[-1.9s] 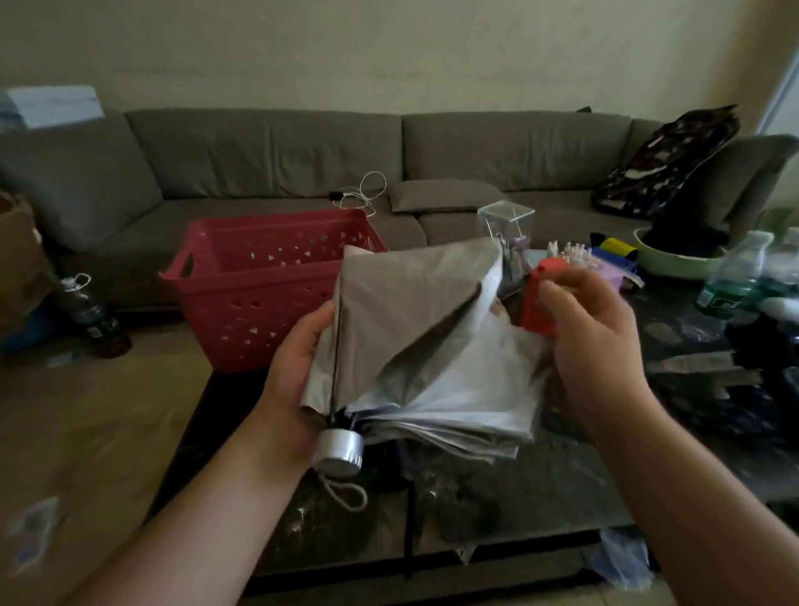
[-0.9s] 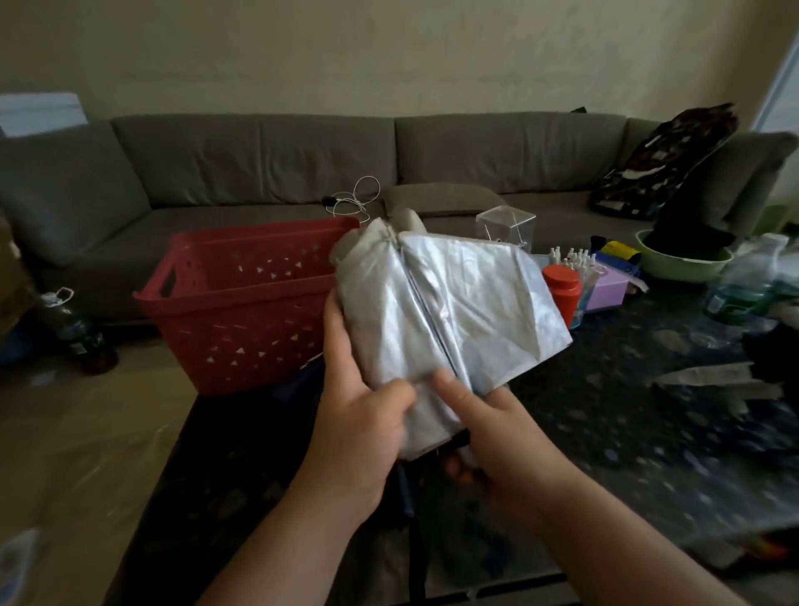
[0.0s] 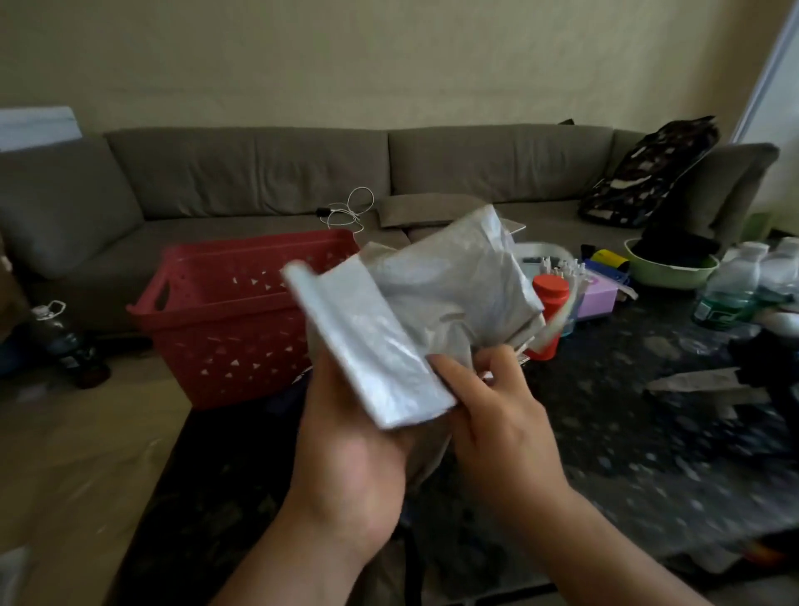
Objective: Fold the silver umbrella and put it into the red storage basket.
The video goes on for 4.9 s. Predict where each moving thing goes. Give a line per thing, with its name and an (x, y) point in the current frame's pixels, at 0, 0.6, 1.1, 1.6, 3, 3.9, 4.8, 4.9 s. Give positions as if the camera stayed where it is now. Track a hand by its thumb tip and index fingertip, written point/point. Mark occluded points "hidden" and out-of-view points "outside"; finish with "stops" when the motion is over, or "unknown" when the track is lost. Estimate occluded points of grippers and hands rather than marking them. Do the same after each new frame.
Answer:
silver folding umbrella: (418, 319) (337, 374) (436, 302) (408, 301) (483, 301) (482, 303) (449, 316) (423, 302)
right hand: (445, 396)/(431, 356) (431, 391)/(425, 368) (498, 333)/(483, 337) (488, 361)/(410, 363) (565, 325)/(546, 349) (573, 333)/(522, 351) (406, 383)/(369, 427) (423, 412)/(412, 429)

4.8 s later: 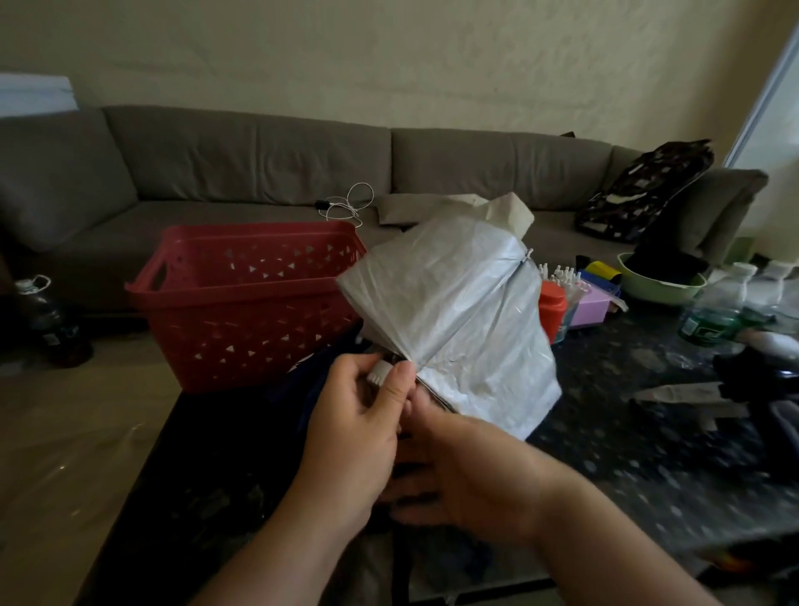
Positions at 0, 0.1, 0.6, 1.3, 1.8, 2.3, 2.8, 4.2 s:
silver folding umbrella: (456, 312) (431, 298) (496, 338) (491, 323) (499, 338) (453, 329) (345, 323) (369, 353)
left hand: (406, 362)/(397, 362) (386, 357)/(378, 358) (469, 432)/(448, 393) (528, 491)/(512, 384) (493, 440)/(502, 424) (449, 387)/(420, 346) (367, 332)/(312, 298) (349, 332)/(347, 289)
right hand: (411, 376)/(368, 418) (426, 406)/(412, 422) (487, 333)/(476, 339) (487, 367)/(479, 335) (510, 323)/(493, 332) (458, 344)/(417, 347) (393, 458)/(389, 437) (418, 352)/(399, 352)

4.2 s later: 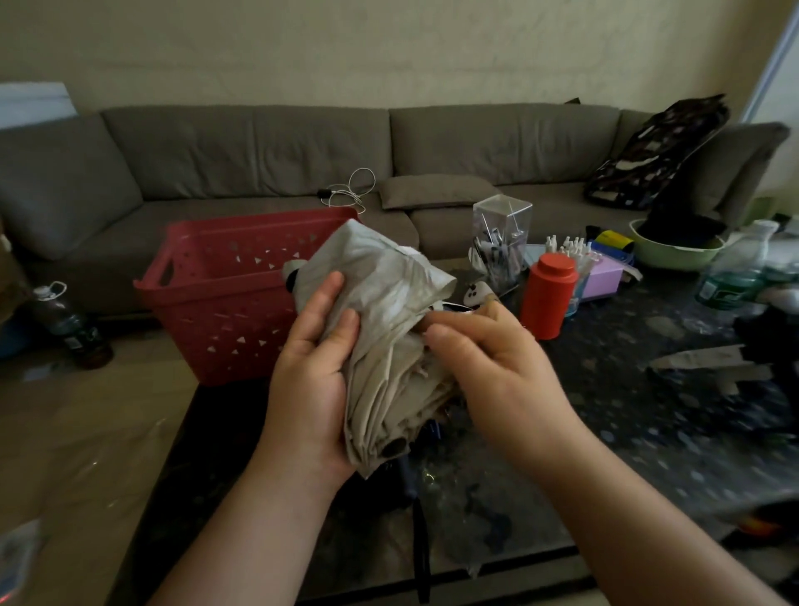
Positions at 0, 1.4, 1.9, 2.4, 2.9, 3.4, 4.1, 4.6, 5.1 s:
silver folding umbrella: (375, 331) (409, 359) (419, 388) (411, 381) (365, 367) (355, 332) (380, 307) (351, 343) (355, 351)
left hand: (354, 311)/(348, 269) (433, 382)/(427, 310) (450, 422)/(429, 328) (438, 381)/(390, 278) (387, 345)/(318, 263) (391, 341)/(305, 250) (375, 312)/(313, 263) (323, 307)/(283, 294) (328, 320)/(296, 298)
right hand: (423, 326)/(404, 327) (469, 300)/(473, 257) (485, 324)/(477, 335) (453, 332)/(460, 299) (399, 395)/(387, 387) (394, 372)/(355, 401) (399, 380)/(406, 361) (412, 365)/(419, 378) (396, 406)/(387, 368)

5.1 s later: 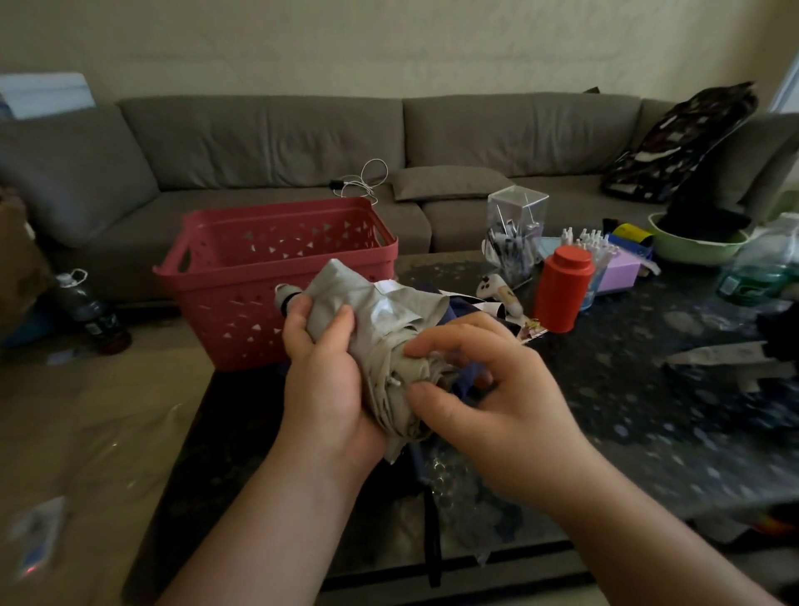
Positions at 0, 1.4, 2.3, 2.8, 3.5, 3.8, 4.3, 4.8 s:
silver folding umbrella: (372, 337) (361, 322) (358, 313) (348, 317) (357, 317) (351, 314) (331, 314) (348, 320)
left hand: (345, 307)/(313, 285) (343, 296)/(296, 271) (348, 295)/(299, 264) (362, 292)/(276, 262) (351, 292)/(280, 264) (355, 292)/(277, 265) (346, 295)/(306, 274) (378, 308)/(328, 266)
right hand: (413, 391)/(405, 353) (440, 348)/(430, 347) (429, 368)/(420, 371) (426, 372)/(421, 351) (411, 401)/(413, 352) (410, 385)/(411, 359) (426, 363)/(423, 369) (421, 343)/(405, 354)

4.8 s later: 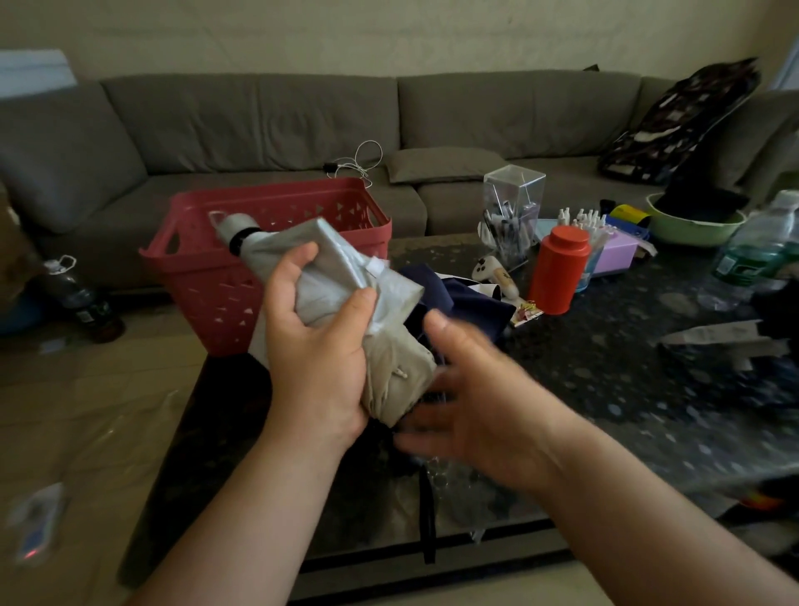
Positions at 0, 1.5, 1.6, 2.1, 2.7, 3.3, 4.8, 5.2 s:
silver folding umbrella: (337, 300) (420, 333) (420, 331) (354, 298) (351, 295) (307, 292) (366, 310) (362, 282)
left hand: (368, 287)/(315, 243) (417, 301)/(392, 253) (414, 299)/(385, 250) (350, 285)/(303, 250) (351, 285)/(294, 252) (302, 283)/(243, 262) (350, 258)/(336, 251) (356, 264)/(301, 233)
right hand: (411, 321)/(396, 334) (465, 308)/(456, 302) (461, 310)/(453, 305) (396, 390)/(406, 364) (407, 362)/(413, 347) (418, 354)/(413, 346) (406, 331)/(401, 352) (390, 351)/(411, 353)

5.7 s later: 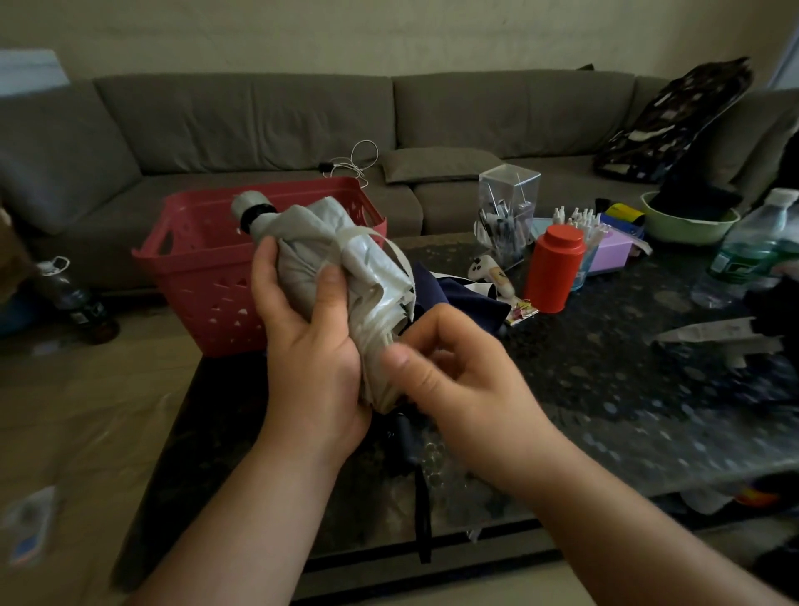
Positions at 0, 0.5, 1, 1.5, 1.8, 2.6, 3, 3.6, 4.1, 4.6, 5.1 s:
silver folding umbrella: (340, 281) (362, 315) (376, 322) (376, 316) (377, 318) (413, 330) (414, 333) (431, 332) (461, 371) (483, 382) (467, 359)
left hand: (327, 262)/(268, 230) (349, 262)/(349, 268) (365, 274)/(374, 275) (358, 277)/(337, 243) (361, 281)/(339, 246) (432, 322)/(406, 241) (426, 319)/(400, 236) (449, 343)/(422, 243) (479, 393)/(445, 266) (493, 381)/(448, 270) (473, 353)/(451, 281)
right hand: (380, 357)/(402, 362) (401, 354)/(400, 336) (388, 368)/(384, 353) (397, 369)/(389, 354) (398, 356)/(387, 351) (458, 296)/(482, 338) (454, 304)/(463, 336) (480, 285)/(489, 262) (460, 307)/(460, 277) (461, 310)/(478, 312) (463, 274)/(476, 264)

